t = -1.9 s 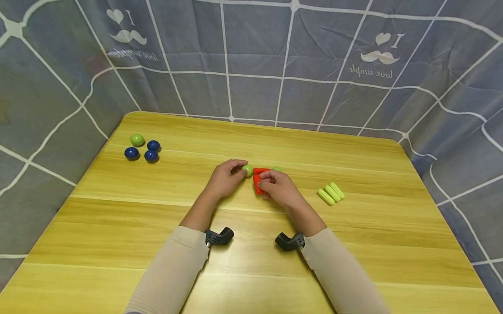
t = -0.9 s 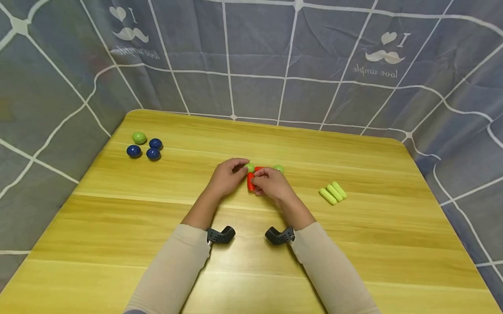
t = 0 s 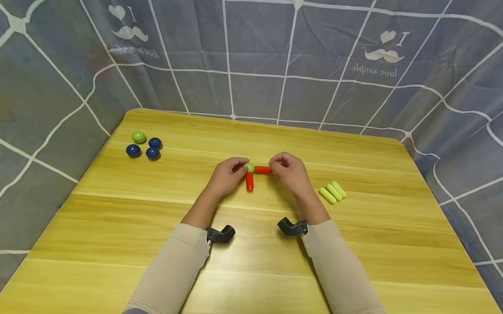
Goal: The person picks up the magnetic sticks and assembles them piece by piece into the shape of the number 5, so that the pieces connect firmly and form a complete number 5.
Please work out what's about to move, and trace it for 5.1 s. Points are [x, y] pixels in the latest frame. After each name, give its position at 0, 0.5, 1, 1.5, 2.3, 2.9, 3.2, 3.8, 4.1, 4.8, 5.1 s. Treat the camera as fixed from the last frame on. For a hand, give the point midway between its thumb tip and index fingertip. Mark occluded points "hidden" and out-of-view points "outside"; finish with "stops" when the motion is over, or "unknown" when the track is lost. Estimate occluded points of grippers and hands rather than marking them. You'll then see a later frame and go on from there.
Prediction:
left hand: [246, 165] [245, 165] [245, 165] [245, 165] [244, 164] [237, 159] [225, 154] [194, 150] [173, 146] [142, 145] [134, 141]
right hand: [266, 165] [264, 169] [262, 171] [262, 171] [262, 169] [247, 164] stops

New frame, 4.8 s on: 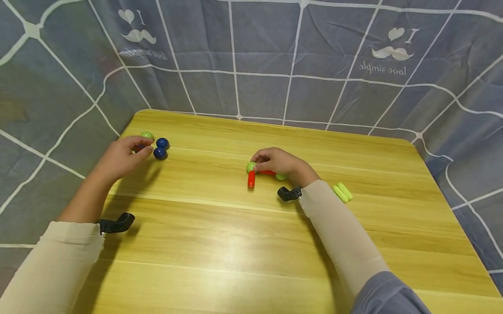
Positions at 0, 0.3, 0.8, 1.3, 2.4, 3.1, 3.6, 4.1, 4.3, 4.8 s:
blue magnetic ball: [160, 154] [160, 154] [160, 154] [159, 156] [219, 176] [233, 186] [241, 191] [274, 190] stops
left hand: [150, 145] [143, 142] [155, 147] [162, 156] [217, 179] [231, 190] [237, 196] [241, 200] [249, 200] [257, 200]

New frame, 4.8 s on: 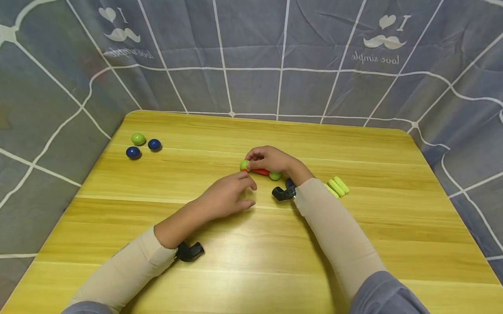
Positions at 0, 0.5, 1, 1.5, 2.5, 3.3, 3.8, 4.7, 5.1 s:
blue magnetic ball: [289, 182] [289, 182] [289, 182] [305, 181] [338, 179] [337, 178] [336, 178] [334, 177] [330, 181]
yellow-green magnetic stick: [332, 192] [332, 192] [332, 192] [332, 192] [331, 194] [330, 190] [332, 191] [333, 190] [315, 181]
left hand: [252, 197] [237, 175] [243, 164] stops
right hand: [244, 164] [262, 153] [313, 162] [326, 171] [334, 181] [331, 180] stops

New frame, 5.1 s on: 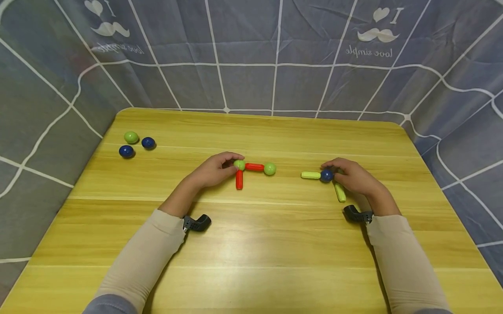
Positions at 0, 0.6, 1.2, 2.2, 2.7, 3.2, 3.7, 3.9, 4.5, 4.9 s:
blue magnetic ball: [326, 175] [326, 182] [324, 175] [323, 168] [307, 173] [281, 177] [255, 189] [249, 192] stops
right hand: [327, 171] [321, 178] [316, 177] [314, 170] [301, 175] [277, 181] [251, 192] [246, 194] stops

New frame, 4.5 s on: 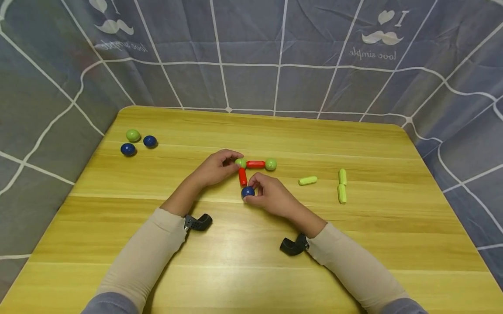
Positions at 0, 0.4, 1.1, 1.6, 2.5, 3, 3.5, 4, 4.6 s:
right hand: [244, 195] [244, 195] [244, 195] [254, 178] [267, 163] [287, 159] [304, 171] [307, 180] [304, 178]

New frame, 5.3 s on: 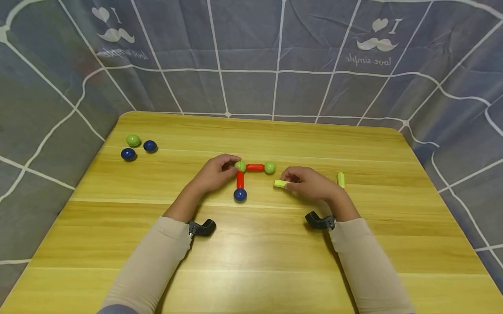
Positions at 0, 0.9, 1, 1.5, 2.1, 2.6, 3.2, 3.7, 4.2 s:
yellow-green magnetic stick: [282, 184] [259, 191] stops
right hand: [281, 185] [258, 193] stops

